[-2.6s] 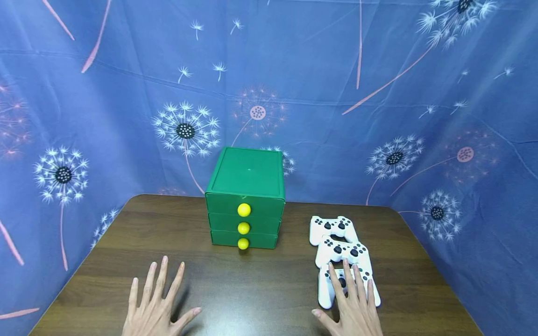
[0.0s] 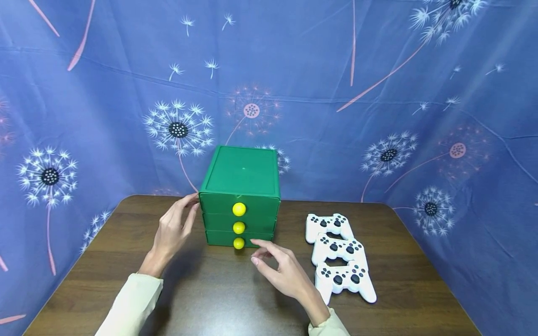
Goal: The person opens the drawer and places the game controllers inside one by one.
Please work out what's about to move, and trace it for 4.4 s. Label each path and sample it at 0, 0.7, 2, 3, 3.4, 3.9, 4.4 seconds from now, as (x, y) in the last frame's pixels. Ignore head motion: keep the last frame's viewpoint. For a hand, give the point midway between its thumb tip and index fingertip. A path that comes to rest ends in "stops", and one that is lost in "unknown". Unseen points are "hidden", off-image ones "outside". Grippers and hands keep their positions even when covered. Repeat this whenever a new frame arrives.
green drawer with yellow knob: (240, 204) (240, 204) (240, 205) (239, 212) (239, 214) stops
right hand: (256, 253) (251, 236) (239, 212) (239, 220) (238, 221) (238, 225) (238, 228)

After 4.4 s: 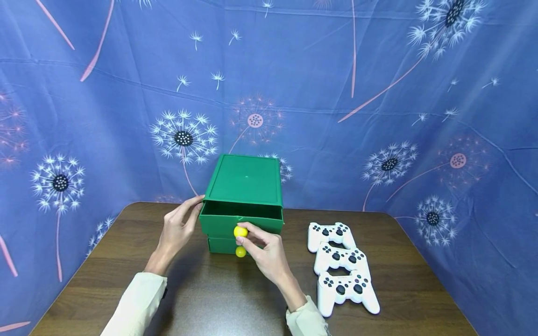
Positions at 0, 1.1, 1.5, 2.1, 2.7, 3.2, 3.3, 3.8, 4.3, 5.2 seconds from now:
right hand: (241, 234) (240, 241) (241, 243) (240, 248) (239, 253) (239, 256) (239, 257) (238, 260) (239, 262) (239, 265)

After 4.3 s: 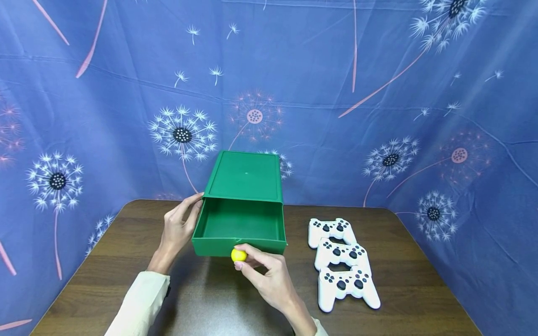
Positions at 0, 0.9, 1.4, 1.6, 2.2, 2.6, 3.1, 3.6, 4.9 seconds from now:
right hand: (239, 260) (239, 263) (238, 266) (238, 267) (239, 269) (256, 276) (285, 278) (318, 258) (358, 233)

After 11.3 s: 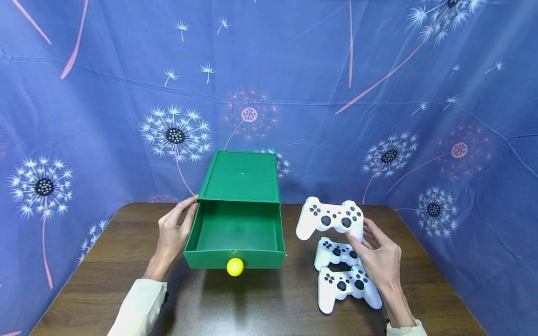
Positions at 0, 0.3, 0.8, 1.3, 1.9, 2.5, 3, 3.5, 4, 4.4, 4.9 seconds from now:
white game controller: (330, 216) (327, 211) (315, 211) (296, 210) (272, 213) (258, 214) (247, 219) (245, 222) (241, 224) (240, 226) (239, 231)
right hand: (362, 228) (358, 225) (348, 224) (331, 224) (308, 223) (295, 223) (284, 226) (279, 227) (273, 231) stops

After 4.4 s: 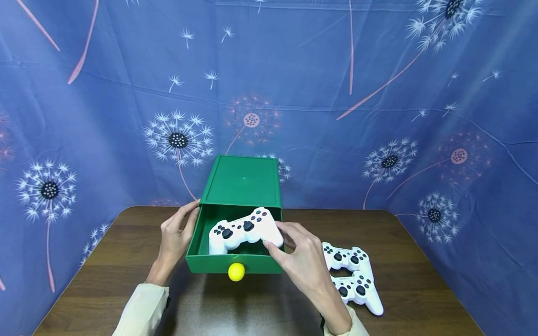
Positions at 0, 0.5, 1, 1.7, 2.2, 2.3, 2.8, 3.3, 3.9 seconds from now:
right hand: (274, 236) (275, 236) (276, 237) (252, 277) (238, 280) (237, 280) (237, 278) (236, 274) (237, 270)

